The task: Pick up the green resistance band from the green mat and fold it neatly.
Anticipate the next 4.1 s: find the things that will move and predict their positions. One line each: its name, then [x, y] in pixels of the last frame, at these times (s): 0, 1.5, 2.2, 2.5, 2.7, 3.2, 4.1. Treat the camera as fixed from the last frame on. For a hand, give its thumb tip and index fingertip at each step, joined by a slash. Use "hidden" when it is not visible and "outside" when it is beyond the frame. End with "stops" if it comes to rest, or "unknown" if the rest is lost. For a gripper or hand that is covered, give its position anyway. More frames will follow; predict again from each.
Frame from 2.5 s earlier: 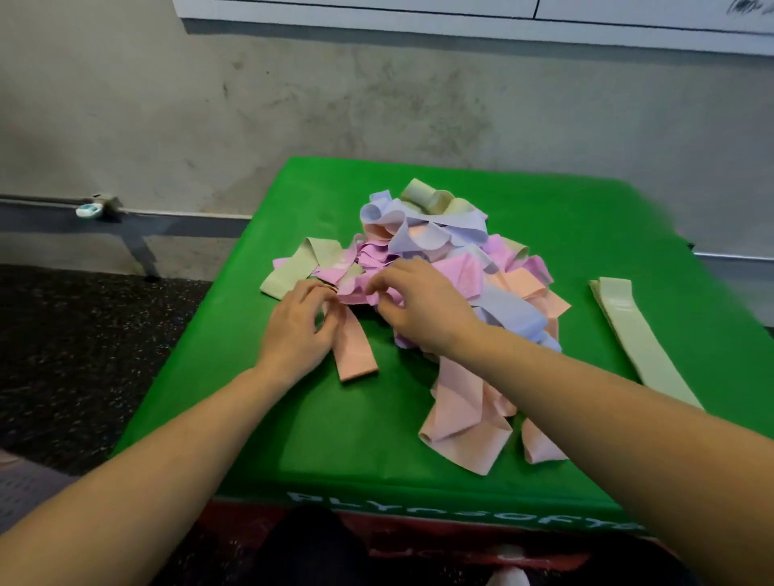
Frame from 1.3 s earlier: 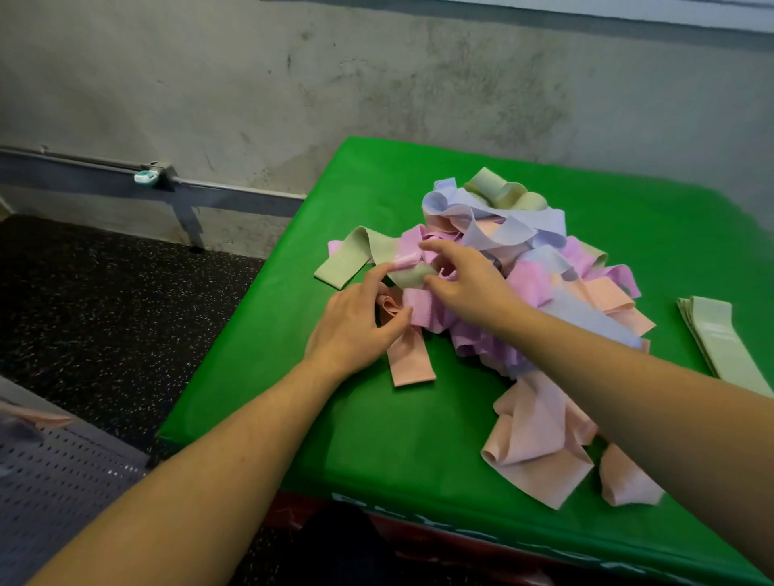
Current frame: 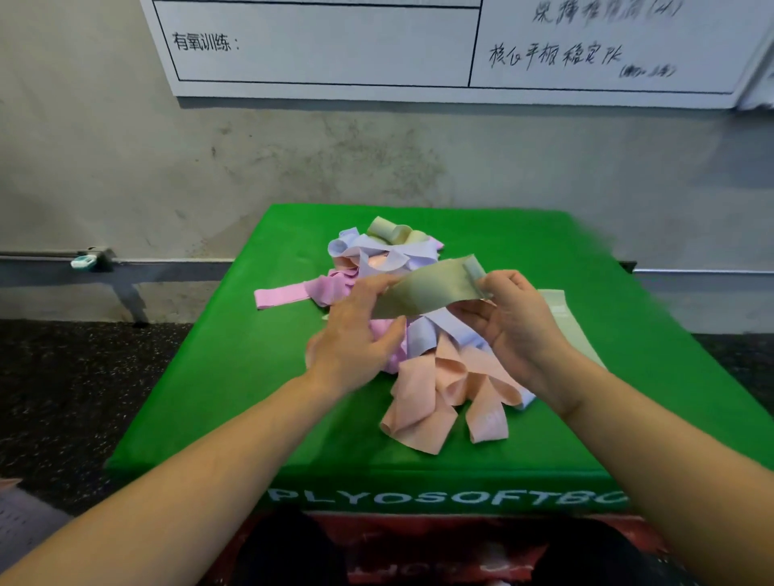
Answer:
green resistance band: [433, 286] [470, 270] [559, 334] [599, 332] [628, 327] [646, 340] [631, 348]
left hand: [403, 320]/[401, 283] [438, 186]/[456, 185] [486, 256]/[486, 255] [525, 263]/[519, 259] [550, 261]/[541, 256] [562, 282]/[558, 278] [560, 296]/[551, 280]
right hand: [474, 283]/[488, 282] [460, 301]/[448, 303] [575, 375]/[565, 337] [622, 385]/[603, 379] [643, 395]/[628, 368] [663, 393]/[650, 382] [633, 433]/[616, 412]

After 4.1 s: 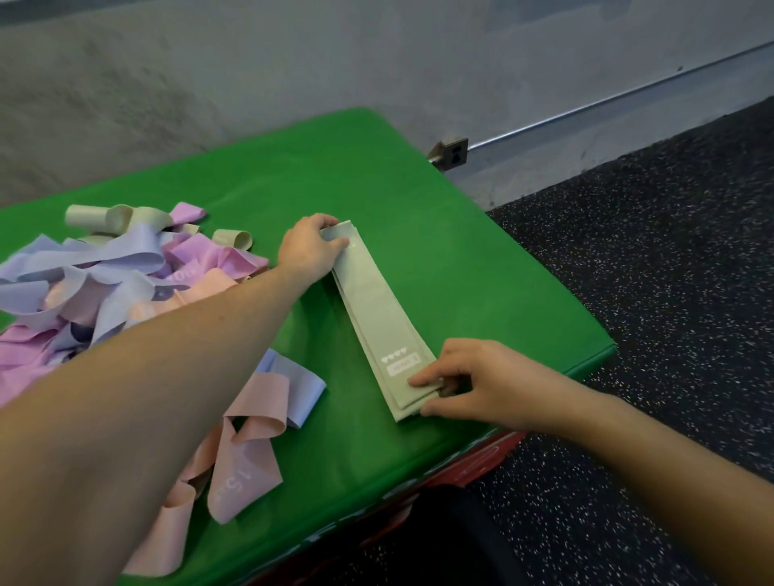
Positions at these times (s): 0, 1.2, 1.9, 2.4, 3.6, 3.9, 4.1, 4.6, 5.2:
green resistance band: [376, 314] [371, 298] [389, 310] stops
green resistance band: [232, 239] [232, 239] [232, 239] [232, 239] [247, 244] [244, 247] [235, 246] [217, 262] [248, 409]
left hand: [345, 234]/[333, 215] [331, 256]/[323, 224] [229, 324]/[241, 300] [205, 304]/[226, 266] [215, 308]/[191, 244] [221, 344]/[217, 305] [219, 343]/[212, 307] [128, 281]/[116, 281] [14, 481]/[33, 434]
right hand: [420, 410]/[407, 380] [399, 381]/[409, 347] [310, 358]/[315, 320] [262, 283]/[256, 281] [232, 214]/[238, 230] [214, 189]/[210, 207] [198, 197]/[197, 209] [43, 175]/[54, 204] [114, 333]/[51, 328]

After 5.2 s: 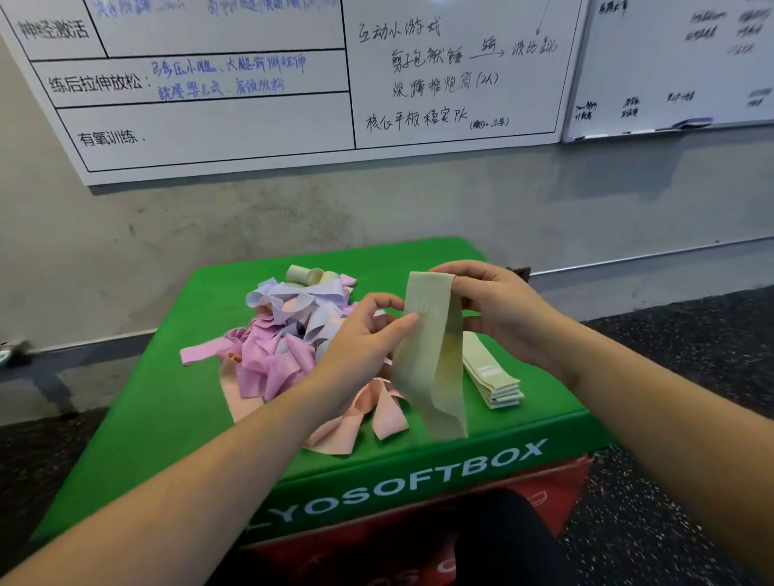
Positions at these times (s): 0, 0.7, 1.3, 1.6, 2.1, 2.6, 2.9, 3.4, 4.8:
green resistance band: [431, 348] [442, 357] [448, 344] [451, 328] [464, 327] [471, 330] [477, 326] [467, 342] [467, 344]
left hand: [415, 312]/[409, 307] [433, 310]/[438, 307] [411, 284]/[423, 283] [418, 264]/[415, 269] [429, 281]/[424, 278] [433, 284]/[426, 279] [439, 287]/[435, 281] [438, 296]/[437, 292] [351, 360]/[358, 345]
right hand: [440, 283]/[428, 278] [451, 291]/[467, 292] [453, 359]/[451, 363] [472, 362]/[468, 362] [507, 376]/[511, 358] [523, 379]/[507, 359] [526, 366]/[518, 356] [510, 384]/[500, 383] [409, 354]/[397, 346]

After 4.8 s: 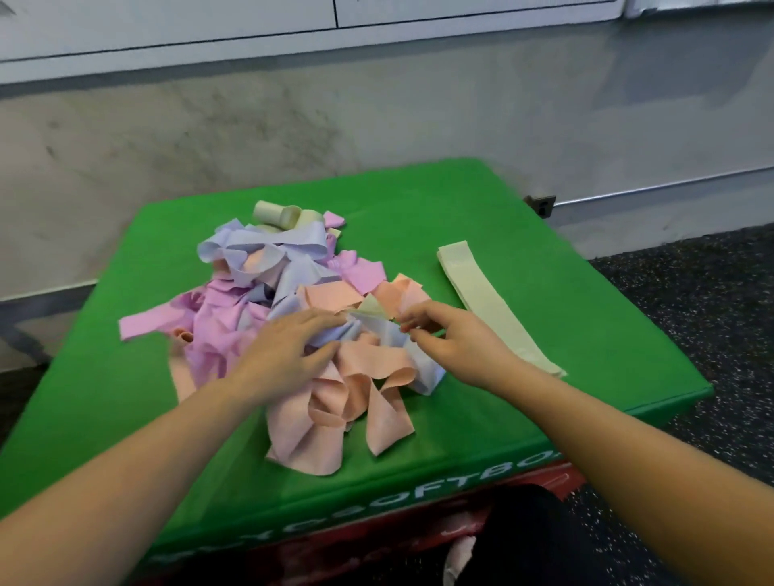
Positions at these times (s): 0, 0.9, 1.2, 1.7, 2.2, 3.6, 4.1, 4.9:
green resistance band: [373, 307] [365, 327] [370, 349] [374, 333] [379, 290] [377, 387] [371, 396] [393, 420]
left hand: [337, 340]/[346, 318] [324, 355]/[325, 338] [325, 360]/[322, 347] [344, 367]/[338, 341] [339, 367]/[330, 349] [360, 412]/[367, 395] [277, 439]/[280, 364] [287, 336]/[265, 282]
right hand: [415, 334]/[399, 325] [381, 353]/[399, 352] [380, 362]/[405, 363] [368, 339]/[389, 337] [413, 275]/[408, 289] [403, 309]/[400, 340] [472, 350]/[463, 382] [475, 437]/[434, 407]

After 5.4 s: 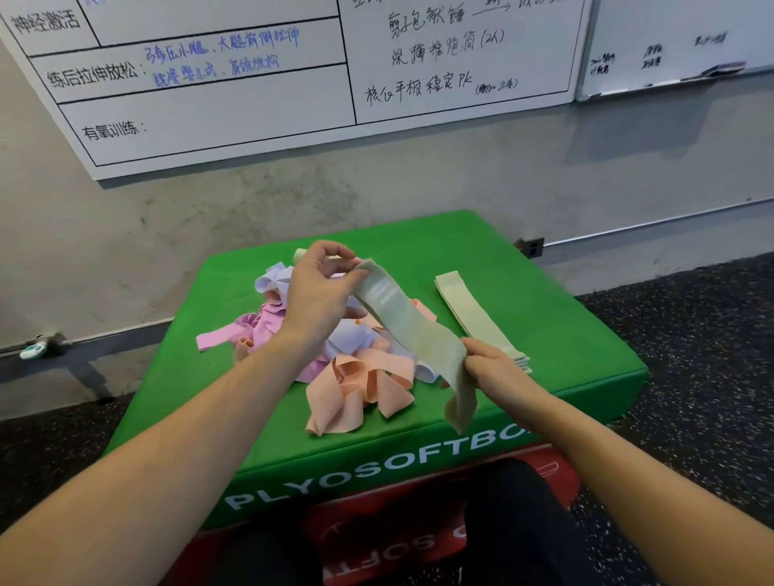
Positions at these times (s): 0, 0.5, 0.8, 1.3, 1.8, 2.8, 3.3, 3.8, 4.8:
green resistance band: [421, 335] [459, 328] [470, 303] [490, 285] [495, 277] [496, 299] [475, 331] stops
left hand: [365, 267]/[350, 257] [399, 273]/[388, 244] [399, 256]/[397, 247] [426, 260]/[431, 253] [450, 257]/[451, 253] [447, 279]/[451, 269] [429, 279]/[432, 272] [336, 316]/[340, 308] [313, 294]/[319, 287]
right hand: [462, 369]/[448, 372] [465, 365]/[466, 358] [481, 348]/[481, 346] [528, 365]/[496, 337] [517, 338]/[506, 335] [513, 360]/[507, 355] [510, 338]/[500, 334] [441, 338]/[431, 331] [344, 264]/[335, 257]

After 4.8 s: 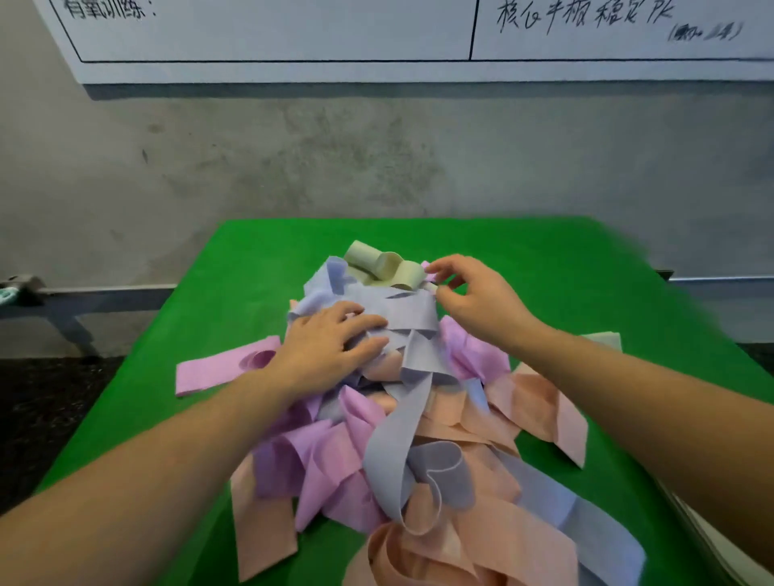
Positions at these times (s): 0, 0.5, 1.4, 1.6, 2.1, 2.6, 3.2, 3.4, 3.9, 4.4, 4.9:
green resistance band: [385, 266] [376, 263] [460, 329] [491, 348] [635, 478] outside outside outside outside outside outside
left hand: [381, 337]/[386, 318] [366, 354]/[368, 337] [378, 326]/[378, 331] [401, 341]/[404, 321] [649, 544]/[597, 392] outside outside outside outside outside outside
right hand: [439, 291]/[424, 275] [387, 294]/[393, 285] [485, 359]/[476, 364] [524, 358]/[541, 363] [681, 470]/[621, 432] outside outside unknown

